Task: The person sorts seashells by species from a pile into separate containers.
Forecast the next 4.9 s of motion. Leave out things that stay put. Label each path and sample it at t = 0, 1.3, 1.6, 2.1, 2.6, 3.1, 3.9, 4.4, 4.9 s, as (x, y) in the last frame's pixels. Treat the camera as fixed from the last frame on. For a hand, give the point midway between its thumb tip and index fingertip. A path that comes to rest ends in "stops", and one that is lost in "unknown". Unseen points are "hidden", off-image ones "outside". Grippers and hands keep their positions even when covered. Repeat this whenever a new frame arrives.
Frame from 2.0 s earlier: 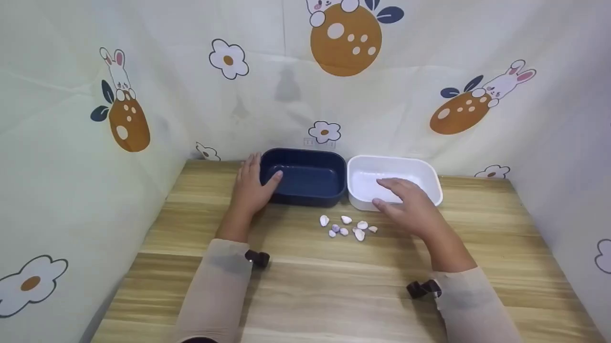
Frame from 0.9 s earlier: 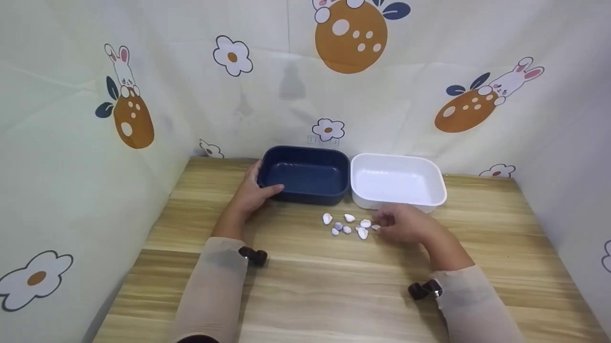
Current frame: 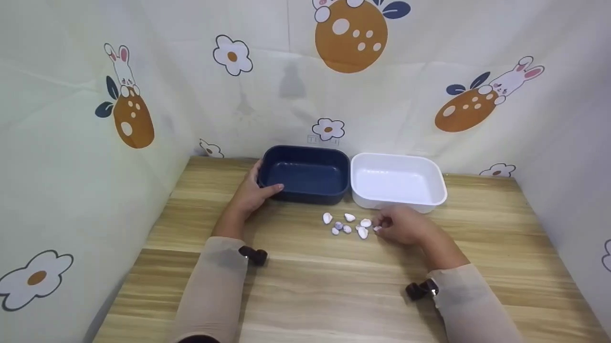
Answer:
small white seashell: (377, 228) (380, 198) (379, 187) (379, 182) (383, 177) (386, 173) stops
right hand: (374, 235) (376, 203) (374, 192) (374, 186) (380, 186) (366, 198) (359, 235) stops

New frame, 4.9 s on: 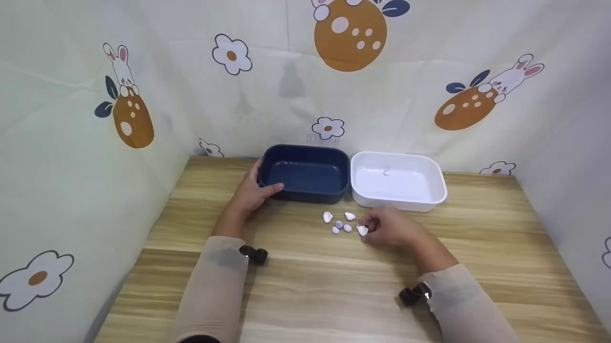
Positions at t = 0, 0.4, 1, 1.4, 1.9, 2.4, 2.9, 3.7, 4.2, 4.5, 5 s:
white teardrop-shaped seashell: (363, 230) (362, 230) (355, 217) (342, 199) (329, 178) (323, 172) (327, 178) (334, 188) stops
right hand: (360, 237) (359, 237) (352, 223) (339, 205) (325, 183) (319, 178) (325, 182) (365, 210) (365, 223) (364, 225) (362, 228)

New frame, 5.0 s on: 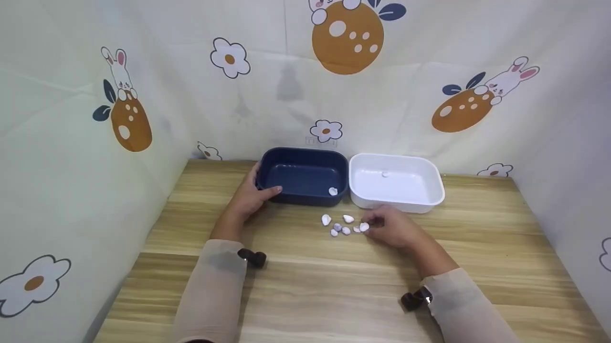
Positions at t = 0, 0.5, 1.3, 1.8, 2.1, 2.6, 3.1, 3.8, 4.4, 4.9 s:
round white seashell: (364, 227) (366, 230) (360, 227) (348, 222) (342, 205) (336, 182) (331, 187) (324, 193) stops
right hand: (361, 230) (361, 235) (356, 233) (344, 229) (337, 211) (332, 187) (333, 178) (333, 192) (343, 207) (350, 218)

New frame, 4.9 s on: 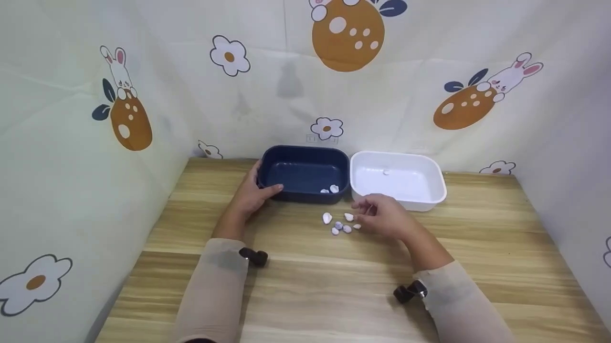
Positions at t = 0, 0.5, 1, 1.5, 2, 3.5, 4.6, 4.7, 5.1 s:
right hand: (351, 216) (353, 226) (354, 230) (354, 232) (353, 223) (397, 187) (350, 215) (348, 217) (343, 226)

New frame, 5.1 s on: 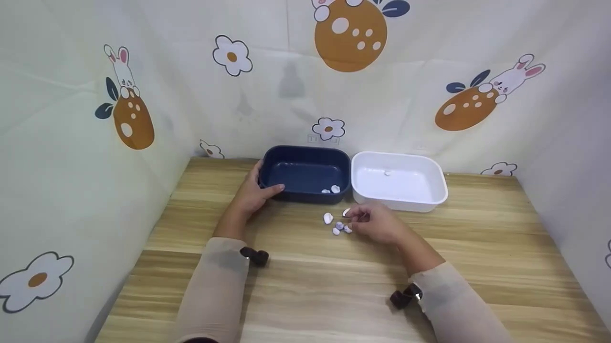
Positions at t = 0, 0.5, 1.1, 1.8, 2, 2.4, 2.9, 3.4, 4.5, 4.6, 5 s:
small pale lilac seashell: (347, 229) (348, 229) (348, 229) (351, 224) (352, 218) (360, 209) (385, 188) (396, 184) (378, 176) stops
right hand: (344, 226) (343, 231) (343, 234) (345, 230) (348, 225) (356, 214) (379, 194) (390, 188) (348, 204) (343, 205) (336, 208)

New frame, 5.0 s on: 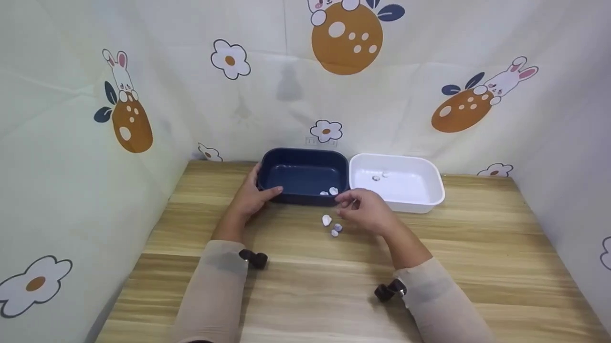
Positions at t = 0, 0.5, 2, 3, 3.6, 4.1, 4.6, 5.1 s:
purple-grey seashell: (338, 227) (338, 227) (341, 221) (372, 196) (388, 187) (393, 184) hidden hidden
right hand: (334, 210) (334, 221) (337, 226) (368, 200) (383, 192) (388, 188) (387, 188) (369, 196)

